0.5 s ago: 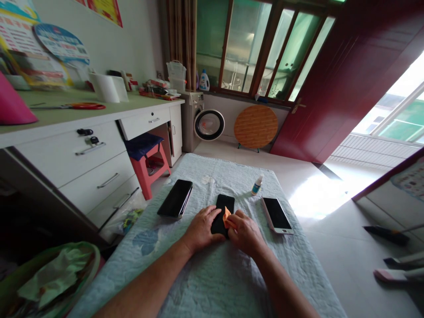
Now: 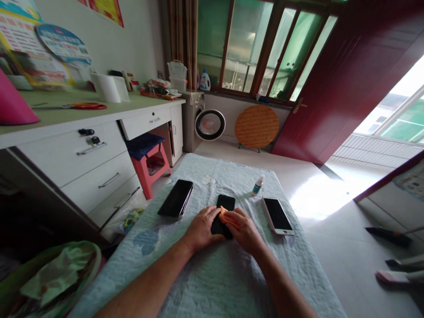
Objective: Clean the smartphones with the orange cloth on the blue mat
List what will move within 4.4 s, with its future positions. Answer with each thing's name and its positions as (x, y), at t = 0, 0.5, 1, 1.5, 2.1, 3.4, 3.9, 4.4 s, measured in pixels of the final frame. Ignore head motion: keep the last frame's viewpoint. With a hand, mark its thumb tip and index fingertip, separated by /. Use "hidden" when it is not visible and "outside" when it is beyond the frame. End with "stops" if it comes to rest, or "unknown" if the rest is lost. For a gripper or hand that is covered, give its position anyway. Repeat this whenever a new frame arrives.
orange cleaning cloth: (225, 216) (226, 211) (220, 222) (227, 216) (229, 228) (231, 213) (228, 222) (231, 211)
right hand: (228, 224)/(221, 217) (230, 219)/(226, 217) (228, 229)/(222, 232) (231, 222)/(227, 225) (238, 231)/(228, 233) (232, 215)/(230, 218) (232, 224)/(228, 228) (234, 215)/(230, 215)

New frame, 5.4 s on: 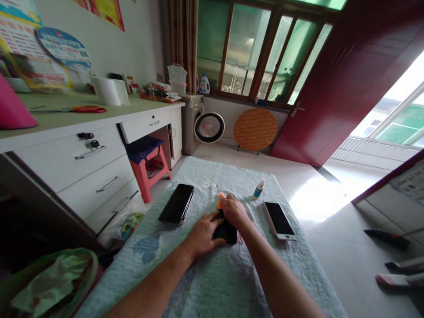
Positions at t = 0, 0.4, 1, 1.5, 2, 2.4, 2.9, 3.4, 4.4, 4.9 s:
orange cleaning cloth: (221, 201) (235, 204) (222, 217) (231, 213) (224, 228) (232, 212) (216, 232) (228, 223) (229, 230) (218, 231)
left hand: (227, 244)/(228, 220) (225, 243)/(225, 219) (227, 244)/(222, 204) (225, 243)/(225, 213) (226, 242)/(224, 214) (225, 243)/(225, 213) (224, 240)/(224, 211) (224, 243)/(227, 219) stops
right hand: (223, 203)/(222, 205) (238, 205)/(236, 206) (223, 221)/(224, 227) (233, 216)/(231, 220) (229, 229)/(225, 236) (234, 216)/(232, 218) (220, 238)/(216, 242) (230, 227)/(228, 234) (232, 231)/(230, 239) (221, 235)/(217, 238)

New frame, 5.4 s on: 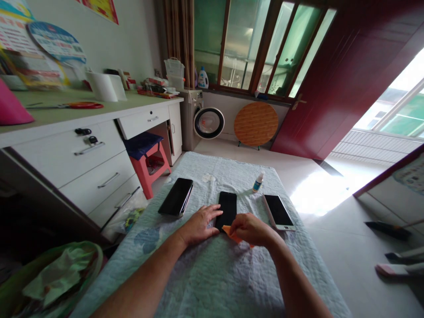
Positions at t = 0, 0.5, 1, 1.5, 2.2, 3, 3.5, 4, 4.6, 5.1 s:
orange cleaning cloth: (231, 232) (221, 227) (231, 212) (226, 215) (228, 222) (231, 231) (235, 205) (237, 220) (239, 211) (240, 225)
right hand: (238, 234)/(229, 237) (223, 226)/(220, 232) (234, 214)/(235, 217) (229, 219)/(229, 226) unknown

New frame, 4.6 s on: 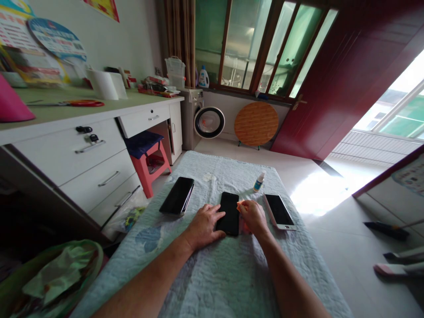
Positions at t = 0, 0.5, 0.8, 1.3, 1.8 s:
orange cleaning cloth: (240, 210) (241, 224) (246, 239) (247, 232) (243, 219)
right hand: (241, 205)/(239, 207) (239, 215)/(239, 220) (240, 229)/(239, 235) (240, 224)/(240, 231) (240, 205)/(238, 211)

